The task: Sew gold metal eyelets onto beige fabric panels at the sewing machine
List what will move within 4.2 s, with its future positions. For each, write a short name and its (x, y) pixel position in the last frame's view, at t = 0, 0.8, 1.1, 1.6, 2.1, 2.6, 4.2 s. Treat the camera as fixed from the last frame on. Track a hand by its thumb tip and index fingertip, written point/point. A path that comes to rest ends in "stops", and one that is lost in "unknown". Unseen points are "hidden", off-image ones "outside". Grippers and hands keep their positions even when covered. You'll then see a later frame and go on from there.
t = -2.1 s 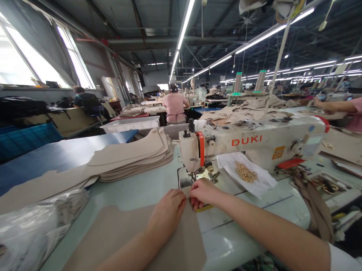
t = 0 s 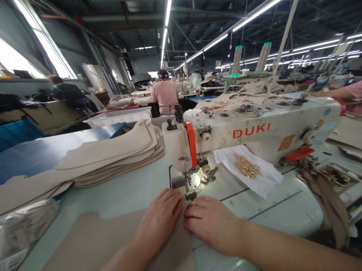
beige fabric panel: (118, 241) (111, 245) (116, 242) (135, 221) (136, 218) (133, 226) (131, 221)
beige fabric tab with gold ring: (184, 204) (183, 198) (185, 195) (189, 183) stops
left hand: (182, 200)/(185, 203) (181, 203)/(186, 204) (182, 200)/(188, 201) (188, 184)/(192, 186) (187, 183)/(192, 185) (187, 186)/(191, 185) (186, 188)/(190, 182)
right hand: (188, 233)/(188, 230) (187, 219)/(185, 216) (188, 215)/(188, 213) (195, 199)/(193, 197) (196, 196)/(193, 195) (195, 202)/(192, 201) (194, 201)/(194, 201)

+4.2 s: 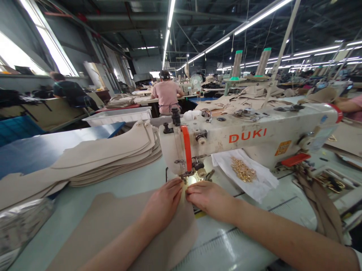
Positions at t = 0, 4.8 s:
beige fabric panel: (126, 223) (106, 149)
beige fabric panel: (22, 188) outside
left hand: (182, 190)/(186, 185) outside
right hand: (189, 204)/(189, 204) outside

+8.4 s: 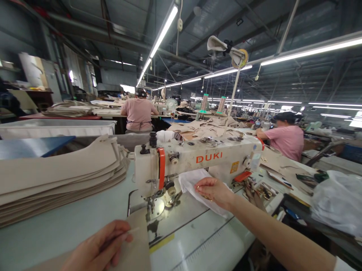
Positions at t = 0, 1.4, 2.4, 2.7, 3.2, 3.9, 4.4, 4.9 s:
small beige fabric strip: (128, 233) (133, 248) (128, 244) (128, 244) (127, 245) (124, 253) (128, 249) (132, 244)
gold metal ring: (197, 187) (140, 245) (135, 241) (134, 240) (130, 243) (127, 248) (126, 249) (130, 244)
left hand: (127, 236)/(128, 235) (128, 251)/(130, 256) (129, 244)/(125, 246) (128, 242)/(125, 245) (132, 238)/(127, 243) (129, 252)/(127, 248) (125, 256)/(124, 254) (134, 244)/(125, 244)
right hand: (197, 189)/(198, 188) (145, 252)/(141, 244) (131, 241)/(138, 236) (133, 240)/(134, 236) (129, 243)/(132, 242) (128, 245)/(134, 245) (133, 247)/(137, 252) (135, 243)/(139, 245)

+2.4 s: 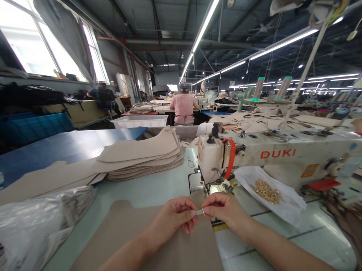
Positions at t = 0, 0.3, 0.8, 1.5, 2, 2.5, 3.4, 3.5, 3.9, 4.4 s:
beige fabric panel: (144, 235) (144, 235) (144, 235) (144, 235) (144, 235) (144, 235) (147, 233) (146, 234) (140, 245) (143, 243)
small beige fabric strip: (199, 212) (199, 212) (198, 212) (197, 218) (198, 216) (201, 213) (207, 205) (206, 204) (202, 207) (205, 203)
left hand: (201, 212)/(195, 213) (201, 211)/(197, 212) (203, 209)/(197, 211) (201, 219)/(198, 215) (197, 220)/(196, 218) (202, 214)/(195, 211) (193, 212)/(197, 200) (193, 214)/(197, 200) (190, 219)/(193, 201) (203, 209)/(206, 216)
right hand: (202, 211)/(204, 208) (205, 211)/(202, 208) (199, 212)/(201, 211) (201, 213)/(203, 214) (203, 216)/(206, 221) (203, 213)/(206, 216) (212, 208)/(210, 209) (210, 207)/(209, 209) (207, 209)/(208, 211) (207, 209)/(208, 211)

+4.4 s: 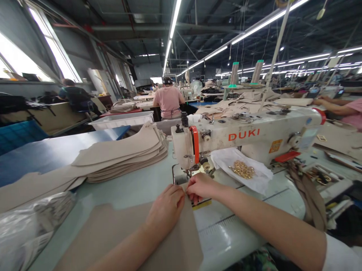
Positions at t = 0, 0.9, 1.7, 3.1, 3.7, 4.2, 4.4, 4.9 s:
beige fabric panel: (127, 235) (132, 228) (134, 225) (130, 229) (146, 209) (146, 207) (146, 208) (142, 215)
small beige fabric strip: (186, 190) (188, 199) (188, 198) (186, 193) (191, 181) (191, 180) (191, 181) (191, 185)
left hand: (183, 195)/(186, 201) (184, 195)/(186, 202) (186, 192)/(189, 200) (184, 197)/(189, 197) (189, 182)/(194, 184) (189, 181)/(194, 183) (189, 181)/(193, 183) (188, 188)/(193, 183)
right hand: (188, 194)/(189, 196) (191, 218)/(191, 217) (191, 220)/(189, 219) (192, 209)/(190, 206) (197, 192)/(194, 191) (197, 190)/(193, 190) (197, 191)/(194, 190) (195, 198)/(194, 197)

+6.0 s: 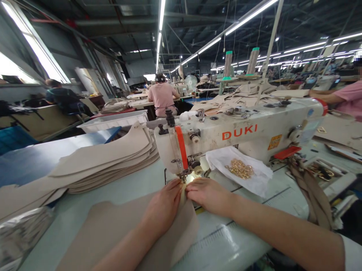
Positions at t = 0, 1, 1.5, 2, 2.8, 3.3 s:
beige fabric panel: (127, 230) (115, 248) outside outside outside (46, 229)
small beige fabric strip: (184, 187) (181, 198) (171, 203) (171, 203) (171, 203) hidden
left hand: (181, 190)/(186, 187) (177, 206)/(182, 195) (121, 196)/(150, 192) (106, 201)/(144, 192) (89, 229)/(133, 209) outside/(18, 256)
right hand: (190, 200)/(190, 201) (186, 217)/(185, 215) (180, 228)/(176, 230) (180, 229)/(174, 231) (185, 229)/(178, 232) (185, 228)/(179, 232)

